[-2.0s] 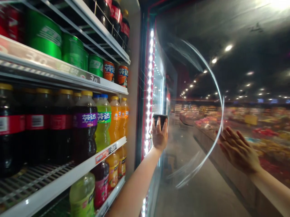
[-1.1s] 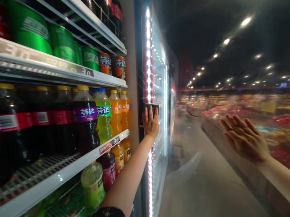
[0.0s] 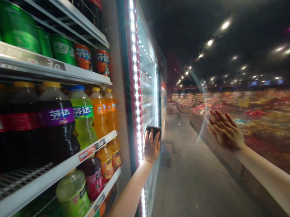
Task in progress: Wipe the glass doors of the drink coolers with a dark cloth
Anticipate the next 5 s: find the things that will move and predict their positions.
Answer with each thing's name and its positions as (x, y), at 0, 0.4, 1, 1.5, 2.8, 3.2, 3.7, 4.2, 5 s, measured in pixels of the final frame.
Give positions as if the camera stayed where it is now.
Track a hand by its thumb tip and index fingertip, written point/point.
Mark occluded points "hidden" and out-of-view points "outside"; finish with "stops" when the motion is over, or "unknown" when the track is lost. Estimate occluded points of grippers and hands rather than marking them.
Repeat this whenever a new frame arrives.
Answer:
dark cleaning cloth: (153, 133) (166, 121) (171, 130) (185, 130) (204, 109) (227, 130) (255, 139) (288, 140) outside
left hand: (159, 139)/(161, 130) (170, 132)/(172, 121) (173, 139)/(177, 130) (186, 140)/(192, 131) (212, 119)/(215, 104) (228, 139)/(239, 128) (252, 150)/(272, 139) (281, 151)/outside outside
right hand: (208, 127)/(207, 115) (209, 127)/(205, 115) (208, 125)/(206, 114) (211, 124)/(207, 112) outside outside/(287, 131) outside outside outside

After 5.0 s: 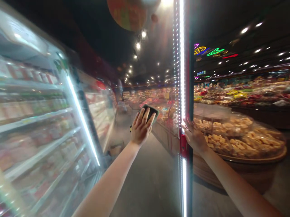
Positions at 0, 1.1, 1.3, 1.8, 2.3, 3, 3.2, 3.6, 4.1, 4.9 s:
dark cleaning cloth: (149, 115) (174, 112) (175, 122) (170, 132) (159, 138) (143, 143) (119, 145) (97, 154) (78, 158) (62, 183)
left hand: (150, 126)/(157, 116) (175, 123)/(181, 118) (175, 132)/(182, 127) (174, 140)/(181, 135) (160, 145)/(167, 138) (142, 153)/(148, 145) (126, 154)/(124, 144) (108, 161)/(101, 151) (90, 165)/(80, 157) (70, 188)/(65, 177)
right hand: (187, 133)/(178, 126) (195, 132)/(184, 127) (195, 133)/(186, 129) (194, 138)/(184, 132) (188, 144)/(179, 139) (166, 151)/(156, 146) (163, 153)/(153, 149) (150, 158)/(139, 154) (140, 162)/(127, 159) (113, 171)/(96, 169)

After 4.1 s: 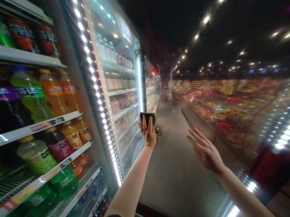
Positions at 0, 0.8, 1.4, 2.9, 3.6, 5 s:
dark cleaning cloth: (148, 120) (137, 131) (123, 124) (122, 139) (144, 146) (201, 139)
left hand: (152, 128)/(151, 119) (139, 136)/(139, 128) (124, 131)/(124, 123) (128, 144)/(123, 137) (145, 152)/(146, 143) (196, 149)/(210, 145)
right hand: (196, 146)/(185, 137) (171, 140)/(162, 133) (161, 135)/(149, 126) (160, 137)/(152, 126) (183, 152)/(173, 143) (246, 183)/(233, 164)

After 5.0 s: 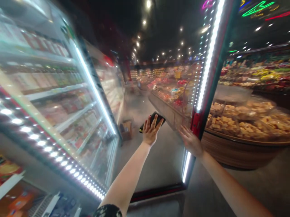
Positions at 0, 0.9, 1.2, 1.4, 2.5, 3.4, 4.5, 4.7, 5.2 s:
dark cleaning cloth: (155, 120) (180, 120) (178, 131) (180, 123) (151, 142) (111, 154) (85, 161) (78, 168) (77, 165)
left hand: (154, 129)/(161, 123) (181, 126)/(192, 123) (184, 136)/(192, 135) (183, 132)/(191, 129) (150, 145)/(158, 143) (117, 158)/(113, 149) (87, 162)/(81, 156) (82, 170)/(72, 165) (79, 168)/(76, 162)
right hand: (186, 138)/(177, 130) (200, 139)/(193, 130) (205, 141)/(197, 132) (206, 141)/(198, 132) (183, 145)/(174, 139) (147, 151)/(137, 145) (133, 164)/(122, 164) unknown

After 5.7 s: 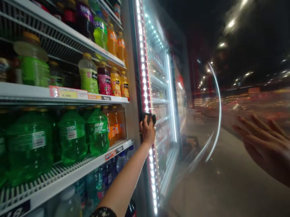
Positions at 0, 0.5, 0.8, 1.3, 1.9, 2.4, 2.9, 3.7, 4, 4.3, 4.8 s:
dark cleaning cloth: (150, 119) (155, 116) (162, 102) (176, 99) (209, 107) (239, 98) outside outside outside outside outside
left hand: (152, 124)/(152, 117) (155, 120)/(156, 111) (166, 109)/(164, 99) (182, 108)/(179, 96) (207, 117)/(216, 103) (235, 112)/(252, 95) (287, 96)/outside outside outside outside unknown
right hand: (244, 145)/(230, 131) (245, 144)/(229, 128) (247, 144)/(229, 127) (251, 142)/(227, 126) outside/(251, 128) outside outside outside outside unknown

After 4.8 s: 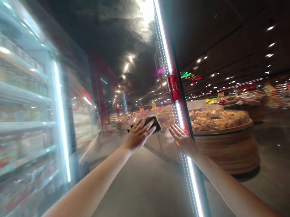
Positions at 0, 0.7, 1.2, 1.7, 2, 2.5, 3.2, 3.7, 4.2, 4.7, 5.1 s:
dark cleaning cloth: (150, 125) (168, 109) (170, 110) (178, 123) (176, 129) (172, 138) (147, 127) (131, 147) (116, 158) (95, 168) (72, 169)
left hand: (149, 132)/(158, 126) (169, 117)/(174, 112) (171, 118)/(177, 112) (180, 131)/(188, 127) (176, 134)/(183, 131) (171, 142)/(177, 139) (148, 138)/(156, 132) (133, 156)/(141, 147) (120, 167)/(126, 154) (100, 178)/(103, 162) (85, 180)/(80, 165)
right hand: (178, 138)/(168, 129) (184, 137)/(178, 132) (185, 137)/(179, 131) (194, 139)/(187, 131) (195, 140)/(186, 131) (192, 142)/(182, 136) (180, 149)/(169, 143) (170, 153)/(160, 147) (160, 158)/(149, 149) (147, 163)/(135, 153) (136, 167)/(124, 158)

